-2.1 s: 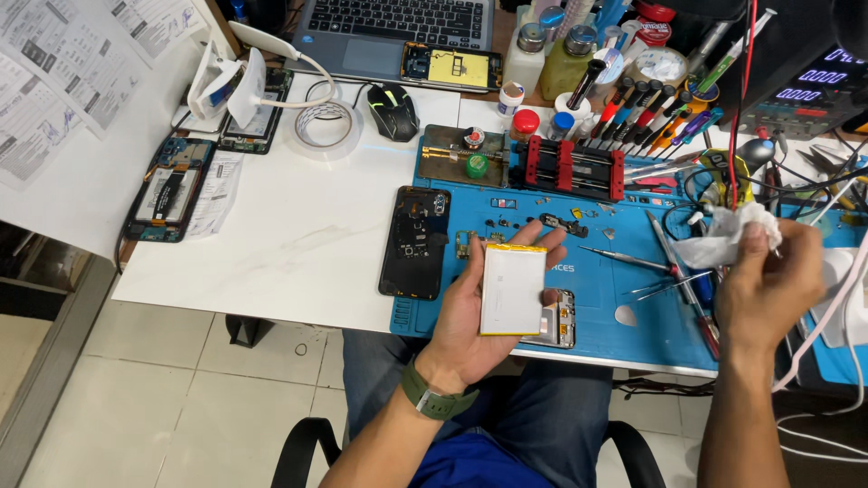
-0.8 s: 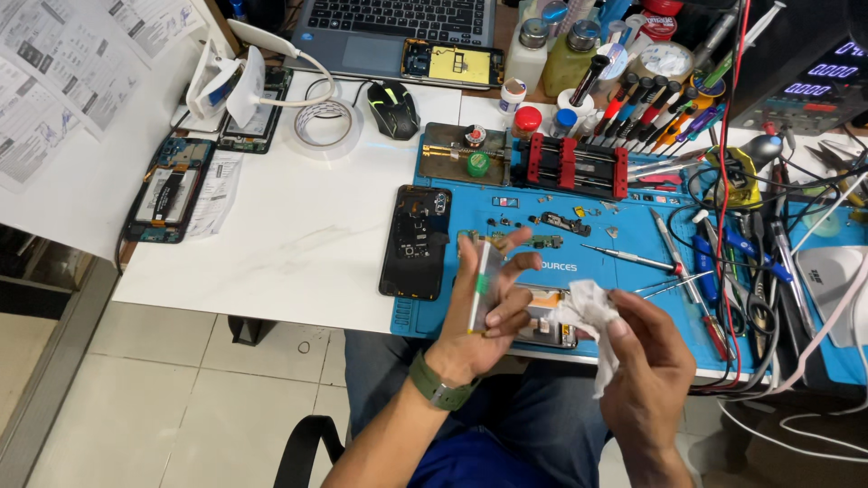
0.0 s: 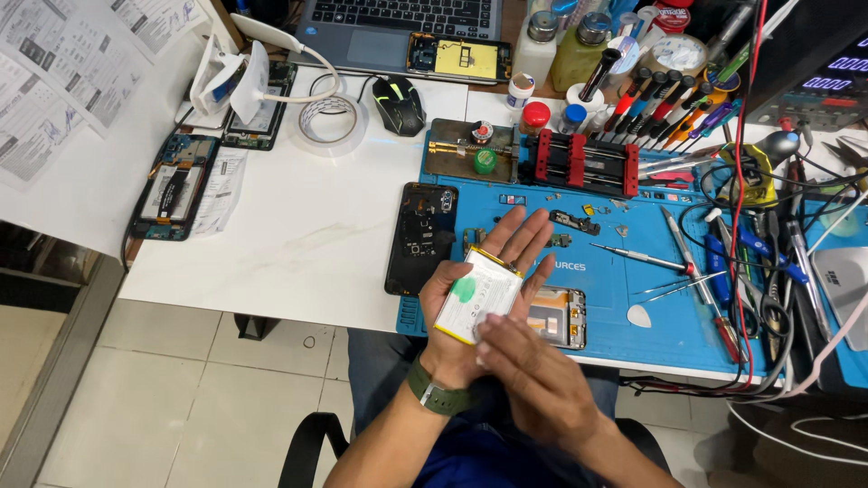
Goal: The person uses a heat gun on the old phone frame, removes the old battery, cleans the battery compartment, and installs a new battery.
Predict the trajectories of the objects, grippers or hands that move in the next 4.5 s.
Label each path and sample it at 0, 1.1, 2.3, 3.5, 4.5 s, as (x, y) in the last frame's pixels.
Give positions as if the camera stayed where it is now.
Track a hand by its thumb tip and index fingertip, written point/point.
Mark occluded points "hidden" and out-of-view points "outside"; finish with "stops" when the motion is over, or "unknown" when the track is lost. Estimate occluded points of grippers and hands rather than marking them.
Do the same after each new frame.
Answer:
silver phone battery with yellow edges and green sticker: (479, 297) (482, 303) (480, 302) (551, 378) (600, 279)
left hand: (474, 269)/(526, 219) (476, 278)/(524, 212) (469, 285)/(510, 236) (537, 393)/(548, 387) (545, 437)/(551, 382)
right hand: (509, 378)/(484, 352) (516, 305)/(526, 299) (495, 369)/(504, 360) (537, 433)/(563, 353) (610, 301)/(654, 281)

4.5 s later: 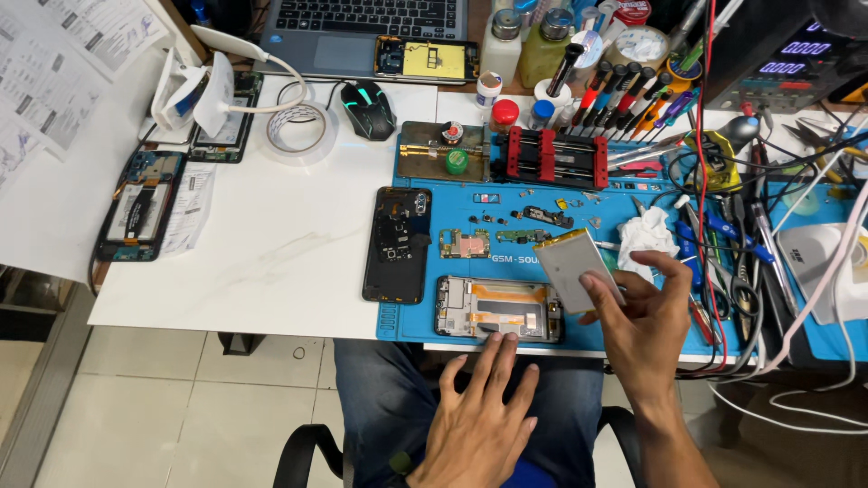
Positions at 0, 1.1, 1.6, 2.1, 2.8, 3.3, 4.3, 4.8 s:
silver phone battery with yellow edges and green sticker: (578, 271) (514, 312) (513, 301) stops
left hand: (534, 431)/(536, 376) (543, 451)/(534, 382) (546, 452)/(532, 385) (544, 451)/(527, 392) (540, 449)/(528, 387) (471, 342)/(468, 317) (494, 355)/(509, 340) (489, 355)/(499, 343)
right hand: (589, 292)/(630, 270) (532, 351)/(527, 334) (526, 335)/(523, 323) (523, 333)/(517, 316) (526, 341)/(522, 314) (529, 336)/(526, 312) stops

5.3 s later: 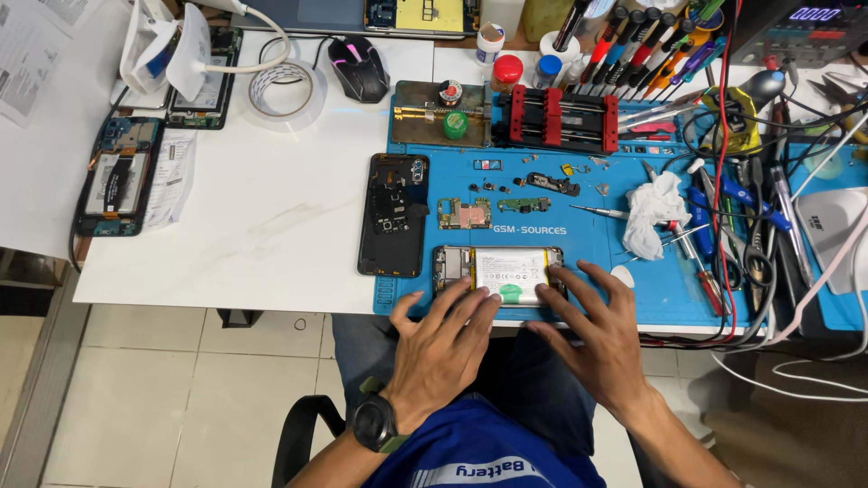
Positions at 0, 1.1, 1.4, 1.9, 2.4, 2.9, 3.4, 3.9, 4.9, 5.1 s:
silver phone battery with yellow edges and green sticker: (511, 275) (520, 242) (505, 250) (516, 279) (517, 275) (506, 274) (512, 271) (512, 278) (500, 282) (502, 283)
open phone frame with silver interior: (499, 277) (510, 223) (502, 235) (516, 262) (516, 257) (504, 259) (510, 254) (509, 261) (497, 267) (497, 268)
left hand: (488, 327)/(499, 307) (479, 289)/(488, 249) (483, 253)/(504, 233) (496, 246)/(491, 293) (499, 288)/(507, 278) (481, 266)/(486, 293) (473, 270)/(507, 252) (519, 285)/(529, 262) (480, 272)/(506, 246) (500, 274)/(508, 254)
right hand: (530, 331)/(541, 296) (515, 299)/(536, 221) (547, 267)/(541, 239) (551, 255)/(542, 271) (554, 239)/(547, 255) (541, 256)/(532, 257) (545, 289)/(538, 280) (541, 299)/(539, 287) (534, 297)/(526, 285) (533, 297)/(529, 283)

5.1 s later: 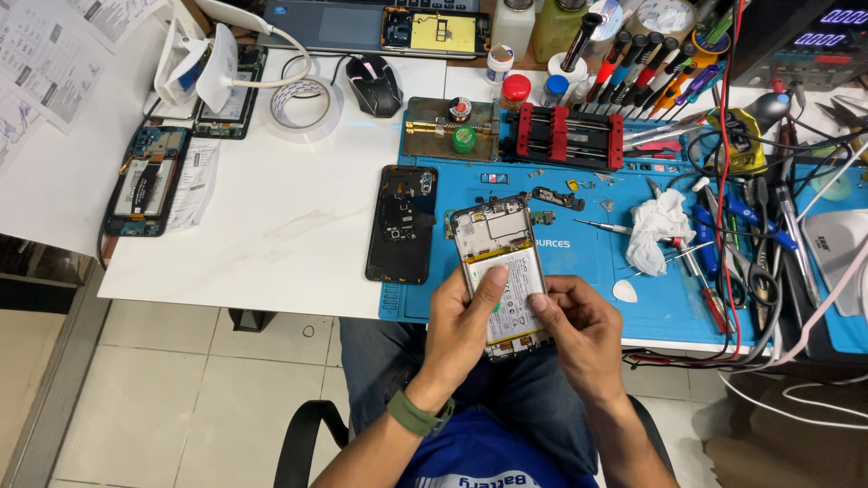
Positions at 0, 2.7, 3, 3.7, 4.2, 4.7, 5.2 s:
silver phone battery with yellow edges and green sticker: (507, 293) (512, 271) (517, 268) (550, 270) (546, 267) (543, 267) (545, 275)
open phone frame with silver interior: (503, 278) (498, 269) (503, 267) (550, 280) stops
left hand: (505, 283)/(514, 265) (510, 258)/(463, 230) (460, 284)/(494, 251) (529, 314)/(515, 262) (530, 315)/(513, 265) (530, 316)/(513, 267) (526, 321)/(511, 271)
right hand: (538, 308)/(534, 294) (846, 351)/outside (644, 331)/(669, 289) (610, 263)/(619, 247) (543, 296)/(537, 288) (533, 292)/(534, 283) (529, 296)/(559, 251)

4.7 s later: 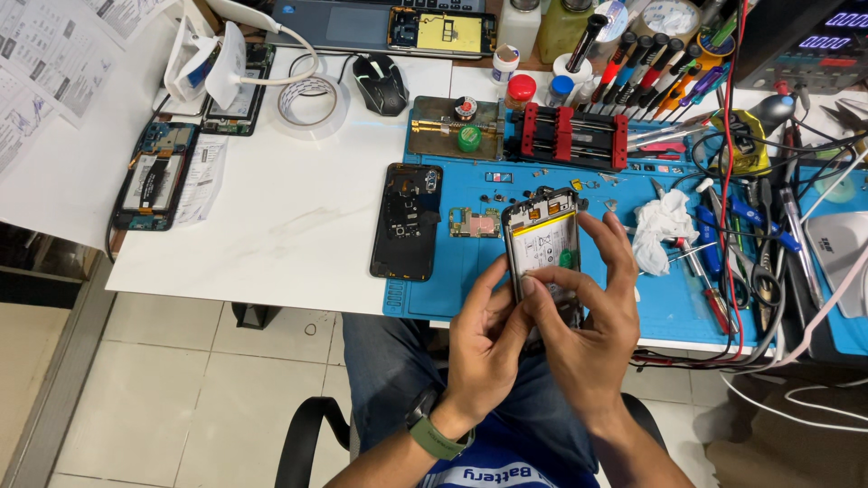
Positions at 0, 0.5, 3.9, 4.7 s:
silver phone battery with yellow edges and green sticker: (545, 262) (547, 270) (494, 267) (522, 284)
open phone frame with silver interior: (545, 270) (547, 276) (505, 268) (522, 267)
left hand: (532, 311)/(515, 262) (527, 316)/(513, 266) (485, 267)/(489, 253) (500, 307)/(512, 275)
right hand: (534, 286)/(536, 278) (531, 290)/(561, 246) outside/(858, 333) (613, 249)/(626, 232)

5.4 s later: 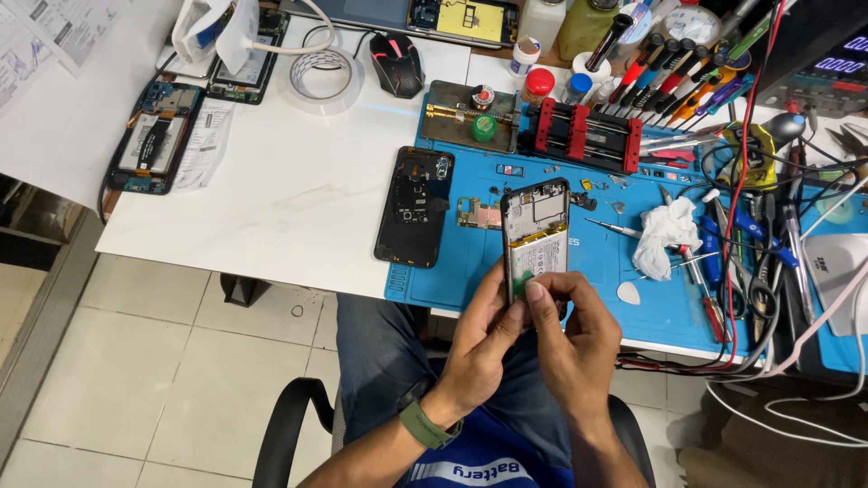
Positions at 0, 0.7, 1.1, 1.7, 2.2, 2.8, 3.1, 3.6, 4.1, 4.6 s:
silver phone battery with yellow edges and green sticker: (540, 266) (525, 261) (525, 260) (521, 261) (516, 261) (516, 265) (505, 270) (527, 307) (533, 341) (520, 338)
open phone frame with silver interior: (538, 249) (516, 245) (515, 246) (510, 247) (506, 248) (507, 251) (501, 253) (527, 293) (537, 322) (523, 320)
left hand: (522, 311)/(525, 255) (499, 278)/(499, 283) (496, 272)/(492, 288) (486, 274)/(486, 287) (483, 271)/(488, 285) (488, 257)/(488, 252) (484, 266)/(482, 248) (520, 347)/(499, 260) (514, 375)/(514, 286) (524, 329)/(521, 300)
right hand: (538, 294)/(535, 297) (517, 292)/(519, 300) (512, 296)/(516, 302) (499, 294)/(508, 304) (497, 292)/(516, 304) (501, 297)/(564, 258) (496, 311)/(541, 264) (550, 294)/(557, 301) (576, 301)/(574, 294) (559, 320)/(560, 304)

